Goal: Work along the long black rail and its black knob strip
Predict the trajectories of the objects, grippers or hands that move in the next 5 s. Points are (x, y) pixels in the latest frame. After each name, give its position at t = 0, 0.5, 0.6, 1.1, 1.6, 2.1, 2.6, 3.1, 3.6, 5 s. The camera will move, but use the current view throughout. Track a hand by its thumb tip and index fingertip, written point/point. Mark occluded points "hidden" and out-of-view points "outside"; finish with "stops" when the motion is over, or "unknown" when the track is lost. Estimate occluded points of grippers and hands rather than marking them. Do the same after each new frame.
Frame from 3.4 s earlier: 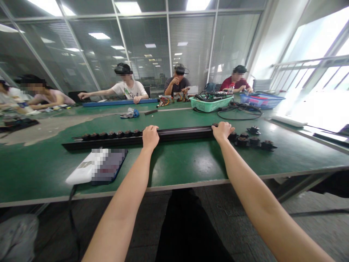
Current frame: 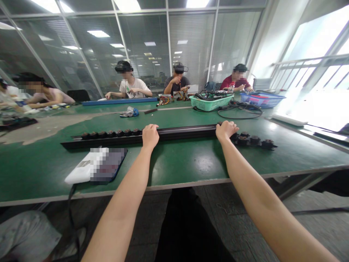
left hand: (155, 130)/(160, 128) (155, 130)/(160, 128) (155, 130)/(159, 128) (154, 130)/(159, 128) (154, 131)/(159, 128) (154, 130)/(159, 128) (154, 130)/(159, 128) (154, 130)/(159, 128) (154, 131)/(159, 128) (140, 126)/(141, 125)
right hand: (219, 125)/(222, 126) (220, 125)/(224, 126) (221, 125)/(224, 126) (223, 125)/(227, 126) (224, 125)/(228, 126) (226, 124)/(228, 125) (225, 125)/(230, 126) (227, 124)/(231, 126) (233, 125)/(238, 126) (150, 133)/(152, 129)

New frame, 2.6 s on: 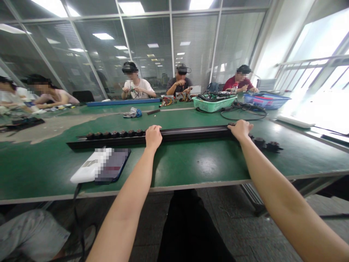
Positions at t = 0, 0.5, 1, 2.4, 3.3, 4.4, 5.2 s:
long black rail with knob strip: (160, 138) (159, 137) (159, 137) (152, 137) (155, 138) stops
left hand: (158, 131)/(163, 129) (158, 131)/(163, 129) (158, 132)/(163, 129) (144, 126)/(145, 126) (143, 129)/(144, 130) stops
right hand: (229, 126)/(235, 128) (231, 126)/(236, 128) (238, 126)/(242, 127) (154, 134)/(155, 129) (151, 133)/(154, 131) (152, 133)/(153, 129) (155, 131)/(156, 131)

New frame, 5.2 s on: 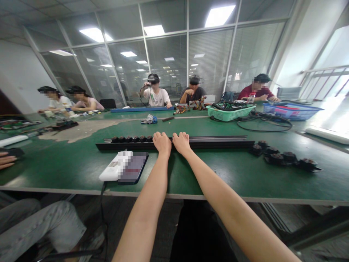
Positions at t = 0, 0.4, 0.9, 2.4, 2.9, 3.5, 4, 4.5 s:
right hand: (175, 138)/(175, 138) (175, 138)/(176, 137) (176, 138)/(177, 137) (179, 137)/(180, 137) (180, 137)/(181, 137) (182, 137)/(183, 137) stops

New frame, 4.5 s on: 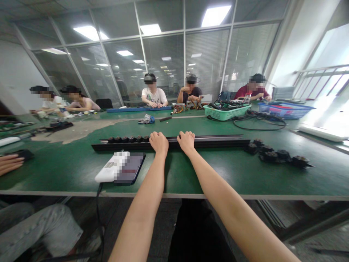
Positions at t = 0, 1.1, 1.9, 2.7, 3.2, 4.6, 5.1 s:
right hand: (179, 136)/(180, 137) (181, 136)/(182, 137) (183, 136)/(184, 137) (185, 136)/(185, 137) (186, 136)/(186, 136) (186, 137)/(189, 136) (190, 136)/(192, 136)

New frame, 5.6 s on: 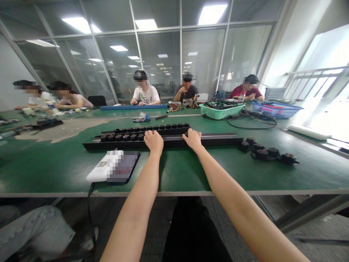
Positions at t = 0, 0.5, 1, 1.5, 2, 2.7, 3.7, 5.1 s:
right hand: (184, 134)/(188, 134) (185, 134)/(189, 135) (186, 134)/(190, 134) (187, 134)/(191, 134) (186, 136)/(191, 134) (188, 135)/(192, 134) (191, 135)/(195, 133) (195, 135)/(200, 133)

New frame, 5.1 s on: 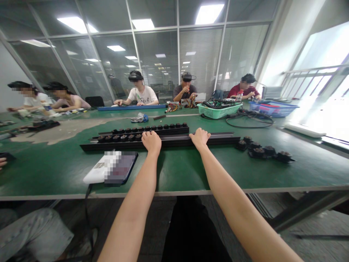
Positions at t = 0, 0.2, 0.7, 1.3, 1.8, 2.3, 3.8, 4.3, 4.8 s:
right hand: (192, 135)/(197, 133) (192, 135)/(198, 132) (193, 136)/(198, 132) (195, 134)/(197, 134) (194, 134)/(198, 134) (196, 133)/(199, 134) (199, 133)/(202, 134) stops

